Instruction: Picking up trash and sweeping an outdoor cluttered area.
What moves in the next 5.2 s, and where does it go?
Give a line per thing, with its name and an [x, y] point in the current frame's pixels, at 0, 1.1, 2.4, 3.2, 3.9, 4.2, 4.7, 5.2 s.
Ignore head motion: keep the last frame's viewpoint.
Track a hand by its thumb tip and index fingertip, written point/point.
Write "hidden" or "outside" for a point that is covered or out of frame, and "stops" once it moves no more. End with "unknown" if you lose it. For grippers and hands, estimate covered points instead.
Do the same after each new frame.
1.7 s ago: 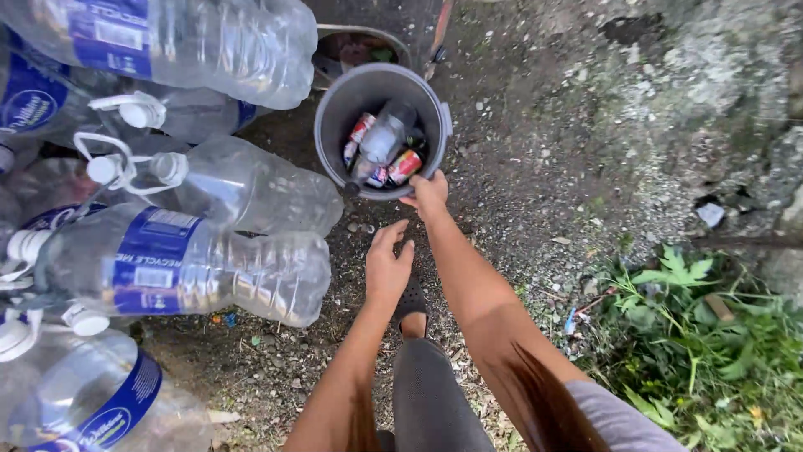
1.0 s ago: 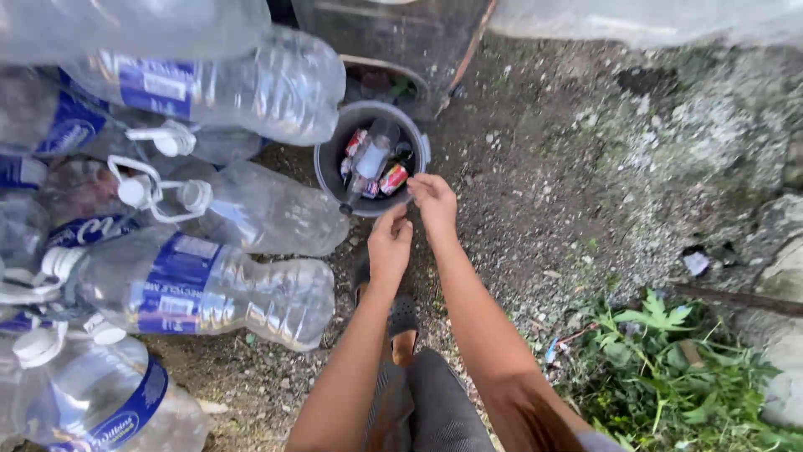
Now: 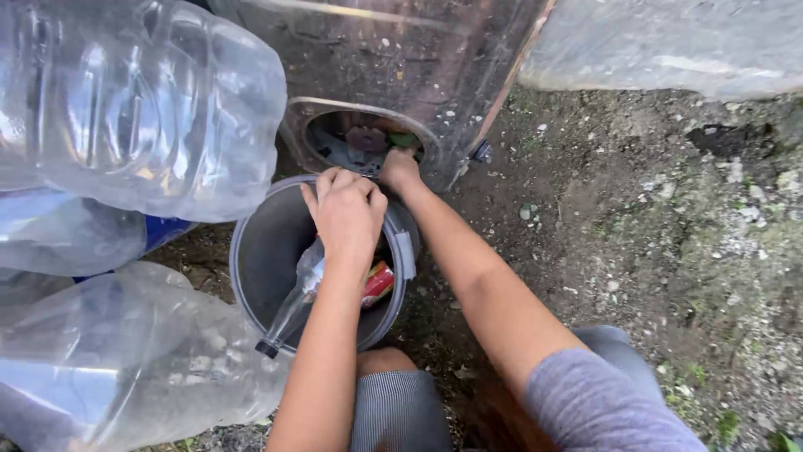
gray plastic bucket with trash: [321, 264] [335, 271] [342, 282] stops

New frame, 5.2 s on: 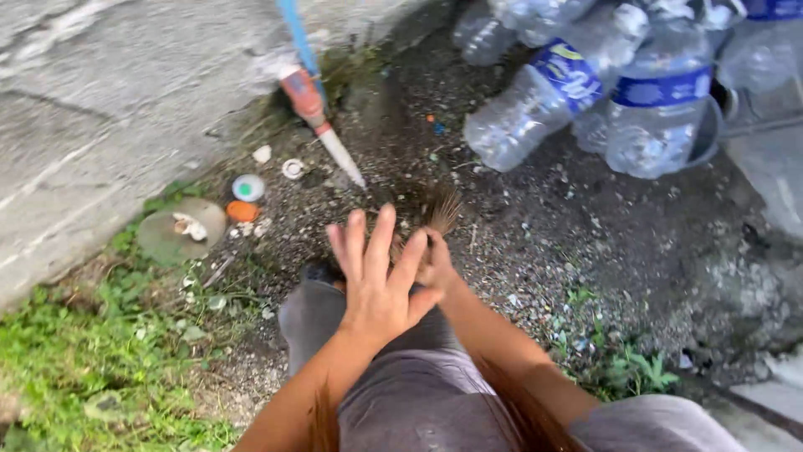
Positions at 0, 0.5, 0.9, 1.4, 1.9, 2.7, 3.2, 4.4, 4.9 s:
brown stick broom: [434, 226] [433, 174] [422, 145] [445, 192] [435, 157] [450, 185] [512, 175] [524, 245] [539, 264]
left hand: [433, 271]/[413, 224] [476, 182]/[459, 124] [382, 137]/[385, 119] [410, 136]/[419, 129] [431, 125]/[438, 117] [487, 205]/[495, 201] [558, 255]/[567, 248] [606, 246]/[613, 241] [627, 255]/[636, 252]
right hand: [424, 227]/[405, 232] [435, 167]/[420, 160] [413, 144]/[396, 145] [419, 164]/[408, 163] [416, 139]/[407, 132] [457, 214]/[447, 205] [503, 219]/[492, 214] [527, 251]/[523, 244] [554, 270]/[546, 260]

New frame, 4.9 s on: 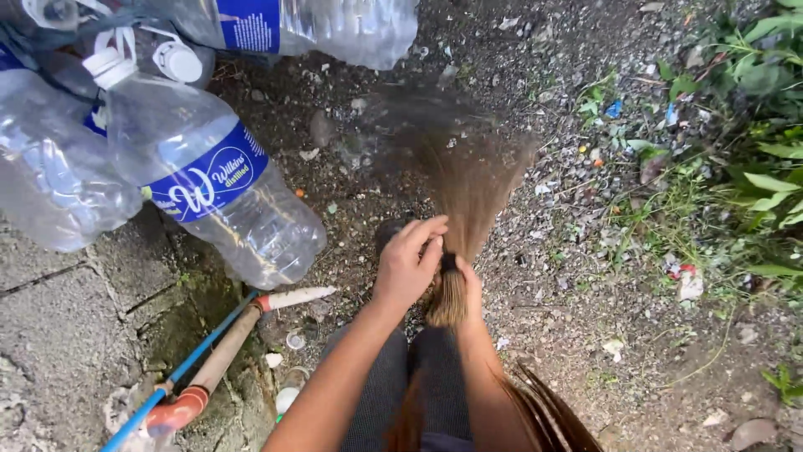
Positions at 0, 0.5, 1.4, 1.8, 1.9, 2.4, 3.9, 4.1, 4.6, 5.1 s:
brown stick broom: [467, 207] [340, 142] [668, 221] [575, 250] [638, 283] [592, 144] [425, 143] [423, 144] [419, 150] [398, 155]
small green leafy weed: hidden hidden hidden hidden hidden hidden [369, 190] [336, 183] [355, 171] [425, 172]
left hand: [436, 239]/[442, 217] [438, 220]/[444, 198] [549, 246]/[557, 227] [551, 291]/[555, 273] [555, 296]/[558, 277] [482, 249]/[484, 235] [370, 185]/[368, 184] [339, 174]/[336, 173] [362, 177]/[361, 174] [305, 192]/[300, 190]
right hand: [450, 259]/[434, 259] [368, 183]/[360, 173] [593, 260]/[580, 256] [542, 295]/[521, 304] [592, 313]/[572, 316] [511, 210]/[519, 206] [376, 195]/[393, 188] [375, 195]/[392, 188] [374, 194]/[393, 187] [353, 205]/[360, 198]

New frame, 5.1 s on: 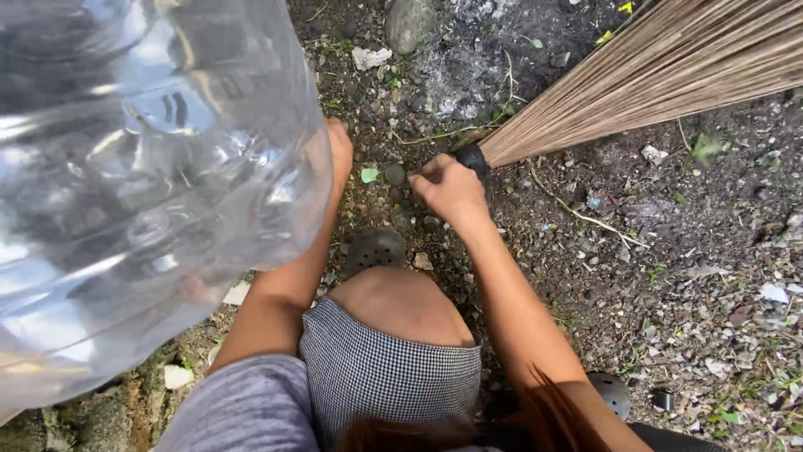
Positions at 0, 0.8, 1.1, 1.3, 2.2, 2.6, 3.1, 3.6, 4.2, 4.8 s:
brown stick broom: [621, 90] [619, 118] stops
left hand: [335, 134]/[329, 128] [319, 138]/[308, 113] [315, 136]/[322, 132] [349, 142]/[348, 141] [326, 116]/[330, 115] [322, 96]/[331, 82] [386, 186]/[400, 171] [320, 63]/[313, 46] [324, 24]/[329, 8] [376, 65]/[379, 61]
right hand: [416, 183]/[431, 176] [413, 180]/[424, 168] [412, 179]/[424, 168] [408, 179]/[418, 168] [403, 175]/[412, 165] [408, 180]/[417, 168] [408, 178]/[412, 167] [380, 135]/[383, 122] [411, 130]/[408, 119] [413, 131]/[413, 119]

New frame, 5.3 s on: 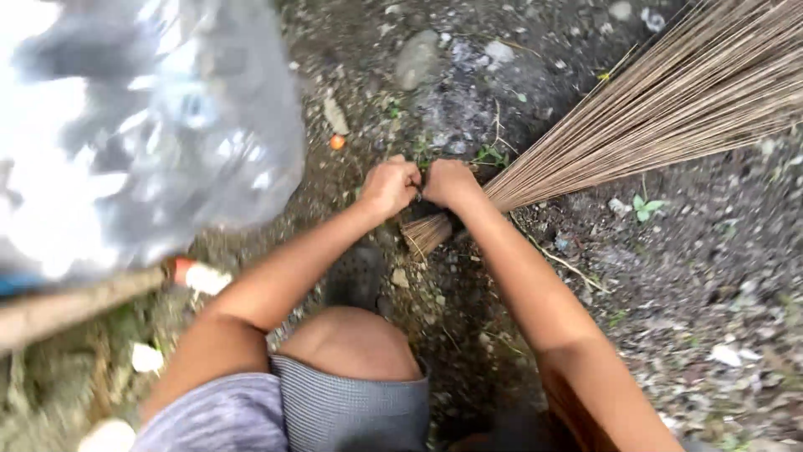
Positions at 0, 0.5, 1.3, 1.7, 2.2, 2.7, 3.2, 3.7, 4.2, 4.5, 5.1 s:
left hand: [408, 184]/[412, 180] [317, 228]/[311, 213] [301, 180]/[301, 178] [274, 98]/[274, 80] [287, 91]/[284, 88] [306, 35]/[296, 24] outside [331, 26]/[338, 39] [282, 184]/[275, 166] [230, 158]/[226, 148] [251, 145]/[254, 142]
right hand: [428, 185]/[434, 178] [362, 235]/[361, 220] [325, 186]/[326, 176] [312, 156]/[313, 149] [298, 118]/[299, 113] [304, 105]/[305, 101] [313, 83]/[311, 80] [315, 101]/[314, 97] [298, 182]/[299, 173] [277, 193]/[276, 184] [273, 176]/[275, 170]

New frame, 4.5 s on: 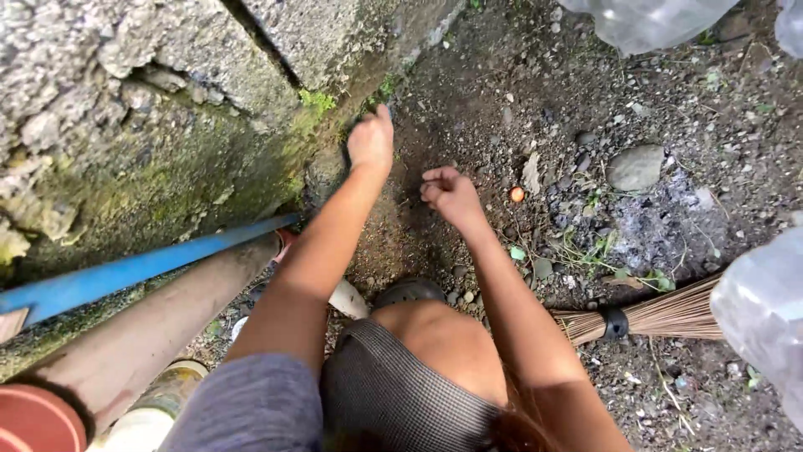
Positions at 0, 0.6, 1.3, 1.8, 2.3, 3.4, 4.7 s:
brown stick broom: [684, 311] [684, 311] [684, 311] [684, 311] [684, 311] outside outside
left hand: [376, 124]/[376, 113] [415, 127]/[417, 125] [409, 164]/[414, 171] [388, 197]/[394, 196] [430, 218]/[432, 207] [595, 230]/[599, 222] [701, 226]/[703, 224]
right hand: [428, 191]/[426, 180] [441, 176]/[439, 168] [432, 176]/[428, 174] [359, 128]/[361, 128] [451, 206]/[451, 190] [586, 307]/[593, 300] [644, 334]/[655, 333]

